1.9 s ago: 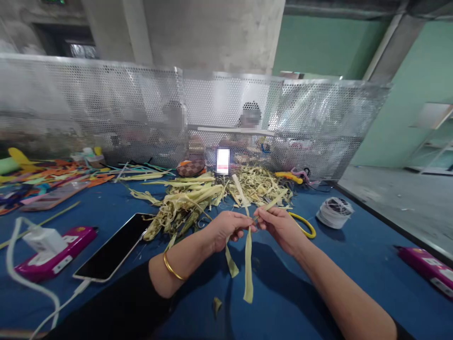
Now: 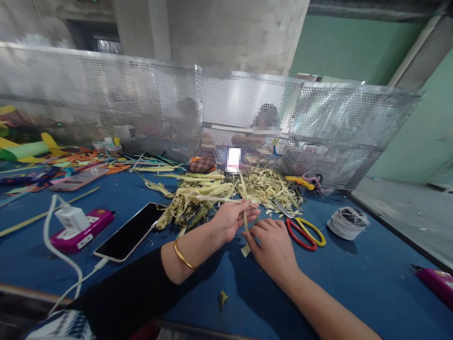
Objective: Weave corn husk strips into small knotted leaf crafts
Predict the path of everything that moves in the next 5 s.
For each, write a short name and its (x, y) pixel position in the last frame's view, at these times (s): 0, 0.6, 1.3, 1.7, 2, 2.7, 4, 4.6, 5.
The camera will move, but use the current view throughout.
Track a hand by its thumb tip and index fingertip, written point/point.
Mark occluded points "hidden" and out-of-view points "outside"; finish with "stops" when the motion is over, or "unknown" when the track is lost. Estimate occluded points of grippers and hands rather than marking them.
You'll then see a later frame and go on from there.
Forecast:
knotted pale corn husk strips: (246, 210) (242, 205) (255, 211) (256, 213) (258, 216) (258, 225) (252, 215) (260, 220) (262, 219)
left hand: (250, 202)/(255, 205) (247, 201)/(248, 201) (257, 207)/(257, 208) (255, 210)/(258, 210) (258, 210)/(259, 213) (263, 222)/(262, 236) (257, 210)/(257, 216) (262, 216)/(264, 219) (264, 218)/(259, 218)
right hand: (244, 231)/(250, 240) (241, 242)/(244, 251) (259, 220)/(259, 229) (263, 224)/(268, 235) (265, 224)/(267, 234) (270, 218)/(269, 222) (247, 237)/(242, 238) (265, 213)/(267, 223) (267, 211)/(267, 219)

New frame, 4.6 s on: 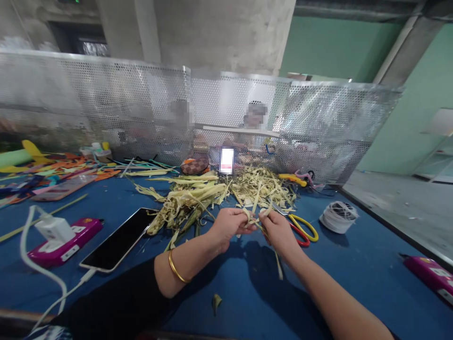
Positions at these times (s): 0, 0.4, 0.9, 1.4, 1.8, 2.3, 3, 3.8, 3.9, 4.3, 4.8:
knotted pale corn husk strips: (253, 220) (255, 219) (248, 214) (256, 217) (256, 221) (253, 218) (253, 217) (262, 231) (265, 237) (265, 246) (268, 245)
left hand: (255, 216)/(257, 218) (256, 217)/(252, 218) (246, 211)/(244, 212) (263, 223)/(258, 225) (264, 228)/(260, 228) (255, 216)/(253, 218) (255, 217)/(256, 219) (259, 236)/(258, 244) (260, 243)/(262, 250) (265, 257)/(264, 260) (277, 255)/(260, 259)
right hand: (258, 213)/(260, 222) (259, 210)/(260, 219) (255, 220)/(250, 215) (260, 212)/(262, 222) (259, 215)/(268, 228) (275, 221)/(265, 222) (264, 216)/(267, 227) (262, 216)/(265, 226) (265, 212)/(269, 224) (268, 205)/(269, 217) (262, 209)/(263, 219)

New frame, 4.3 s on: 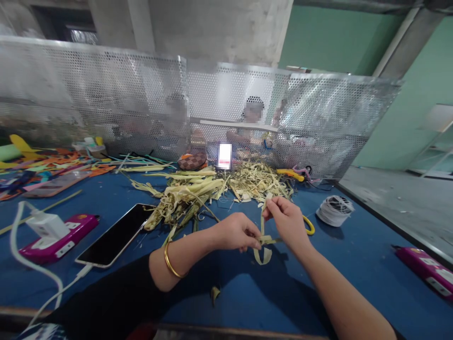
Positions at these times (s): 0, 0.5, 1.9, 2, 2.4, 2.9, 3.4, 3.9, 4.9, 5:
knotted pale corn husk strips: (263, 240) (265, 239) (255, 213) (256, 213) (260, 225) (260, 233) (252, 213) (246, 211) stops
left hand: (262, 250)/(261, 253) (274, 248)/(258, 252) (257, 216)/(254, 221) (259, 218)/(255, 224) (261, 233)/(258, 238) (274, 237)/(263, 246) (256, 212)/(252, 218) (256, 210)/(250, 214) (250, 202)/(246, 207) (249, 200)/(246, 210)
right hand: (266, 199)/(266, 212) (260, 203)/(260, 213) (261, 204)/(260, 207) (259, 206)/(261, 212) (255, 213)/(263, 223) (252, 217)/(256, 220) (257, 210)/(260, 220) (239, 231)/(235, 231) (254, 211)/(256, 216) (253, 212)/(256, 224)

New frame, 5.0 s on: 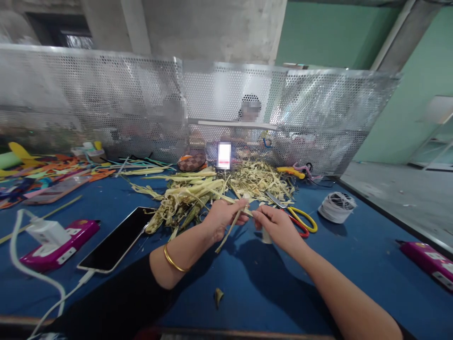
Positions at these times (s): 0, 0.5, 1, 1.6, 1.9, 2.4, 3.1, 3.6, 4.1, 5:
knotted pale corn husk strips: (245, 210) (248, 209) (249, 211) (258, 215) (256, 213) (255, 217) (249, 214) (258, 227) (242, 217) (247, 207)
left hand: (250, 199)/(248, 210) (252, 203)/(245, 211) (255, 202)/(255, 211) (262, 212)/(260, 227) (259, 204)/(262, 221) (257, 207)/(251, 221) (254, 206)/(254, 212) (267, 231)/(263, 244) (258, 209)/(256, 212) (251, 200)/(255, 204)
right hand: (254, 211)/(259, 224) (260, 208)/(266, 221) (257, 209)/(258, 220) (264, 203)/(269, 214) (267, 201)/(271, 211) (252, 211)/(254, 223) (252, 220)/(254, 229) (253, 213)/(259, 219) (249, 229)/(238, 223) (251, 235)/(239, 226)

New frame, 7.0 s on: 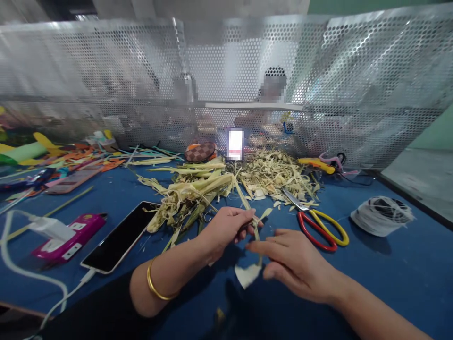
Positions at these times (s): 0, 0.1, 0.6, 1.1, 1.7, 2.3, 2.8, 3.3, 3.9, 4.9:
knotted pale corn husk strips: (255, 224) (258, 228) (254, 219) (256, 223) (257, 220) (268, 236) (264, 230) (266, 217) (255, 220) (255, 225)
left hand: (263, 214)/(261, 230) (266, 222)/(262, 231) (260, 216)/(260, 218) (268, 225)/(262, 221) (261, 213)/(265, 219) (274, 237)/(274, 244) (274, 227)/(271, 234) (263, 229)/(269, 222) (261, 221)/(261, 222) (260, 226)/(258, 227)
right hand: (265, 264)/(255, 255) (260, 264)/(263, 266) (261, 246)/(248, 242) (259, 262)/(250, 265) (262, 256)/(251, 245) (268, 221)/(274, 236) (268, 215)/(269, 228) (271, 217)/(267, 220) (271, 221)/(271, 225) (295, 197)/(295, 207)

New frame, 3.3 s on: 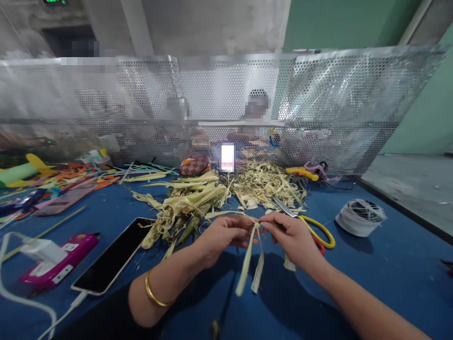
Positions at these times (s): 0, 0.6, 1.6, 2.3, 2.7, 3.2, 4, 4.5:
knotted pale corn husk strips: (256, 224) (247, 228) (248, 233) (244, 224) (250, 232) stops
left hand: (254, 235)/(260, 228) (252, 229)/(253, 229) (252, 234)/(250, 235) (249, 223)/(249, 224) (257, 231)/(256, 237) (257, 224)/(256, 238) (257, 229)/(255, 233) (252, 228)/(247, 228)
right hand: (262, 224)/(258, 227) (262, 228)/(262, 232) (281, 204)/(284, 213) (266, 222)/(269, 224) (252, 235)/(251, 233) (251, 234)/(251, 231) (255, 230)/(257, 227) (250, 244)/(250, 253)

